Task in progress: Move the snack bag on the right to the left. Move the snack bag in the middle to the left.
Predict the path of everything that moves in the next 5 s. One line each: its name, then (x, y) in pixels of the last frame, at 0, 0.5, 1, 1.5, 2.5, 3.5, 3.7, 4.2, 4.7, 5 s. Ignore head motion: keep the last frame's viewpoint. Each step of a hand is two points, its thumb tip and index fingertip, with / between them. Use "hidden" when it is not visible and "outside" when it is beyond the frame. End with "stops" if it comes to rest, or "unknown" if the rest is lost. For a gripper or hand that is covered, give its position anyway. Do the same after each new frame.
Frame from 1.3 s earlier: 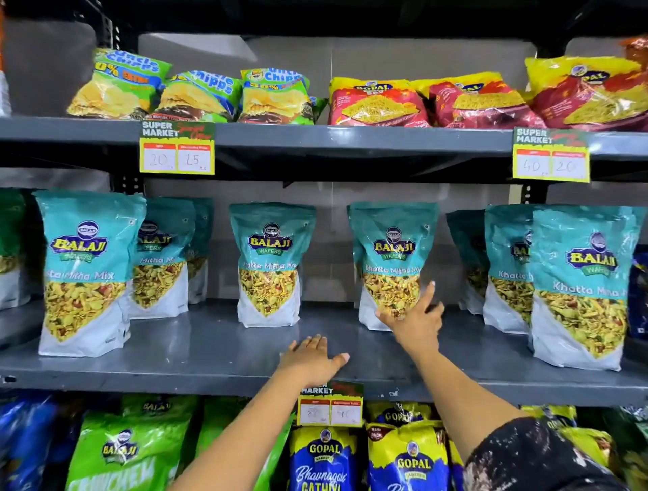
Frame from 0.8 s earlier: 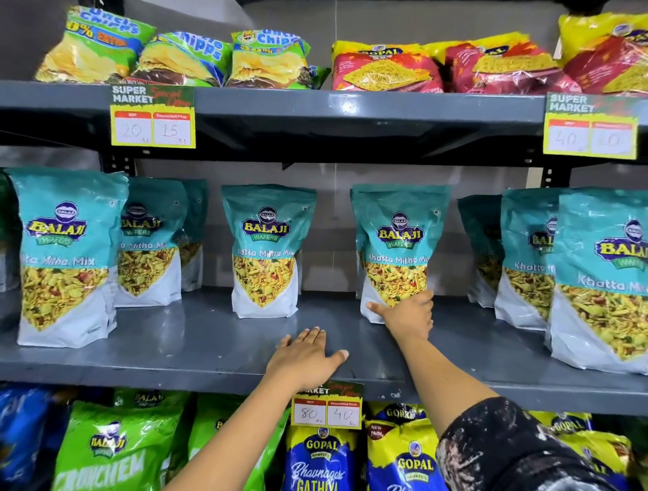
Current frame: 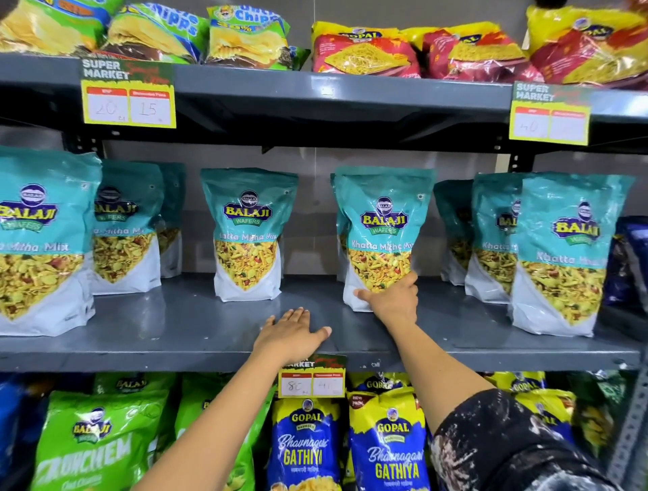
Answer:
teal Balaji Khatta Mitha Mix bag: (382, 239) (393, 245) (400, 247) stops
teal Balaji Khatta Mitha Mix bag: (248, 235) (248, 235) (248, 235) (248, 235) (248, 235) (242, 234) (242, 233) (234, 239) (217, 250) (208, 256)
left hand: (328, 327)/(306, 306) (328, 327)/(306, 307) (328, 327)/(305, 307) (328, 327)/(305, 307) (268, 331)/(254, 311) (178, 323)/(172, 304) (177, 324)/(171, 304) (161, 321)/(170, 305) stops
right hand: (356, 290)/(410, 276) (364, 305)/(425, 286) (369, 311)/(433, 295) (370, 313)/(435, 297) (302, 309)/(351, 273) (219, 282)/(283, 257) (219, 282)/(282, 264) (211, 294)/(272, 276) (188, 318)/(263, 294) (179, 329)/(261, 303)

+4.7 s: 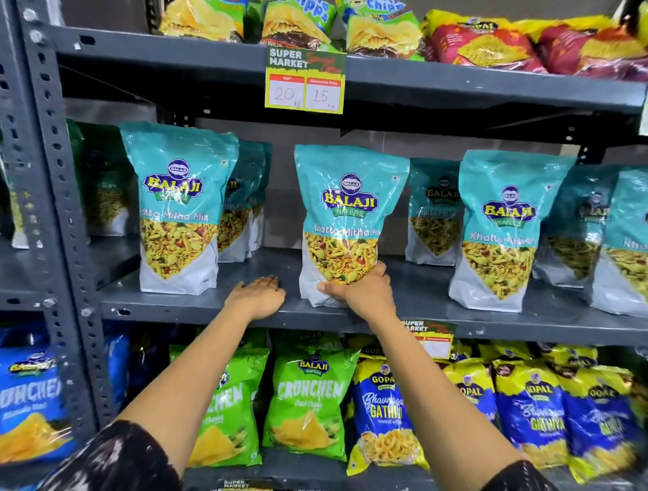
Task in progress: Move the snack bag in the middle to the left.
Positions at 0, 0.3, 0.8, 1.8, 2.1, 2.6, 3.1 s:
right hand: (318, 284)/(369, 268) (319, 294)/(375, 275) (320, 294)/(397, 260) (307, 296)/(326, 242) (306, 289)/(324, 238) stops

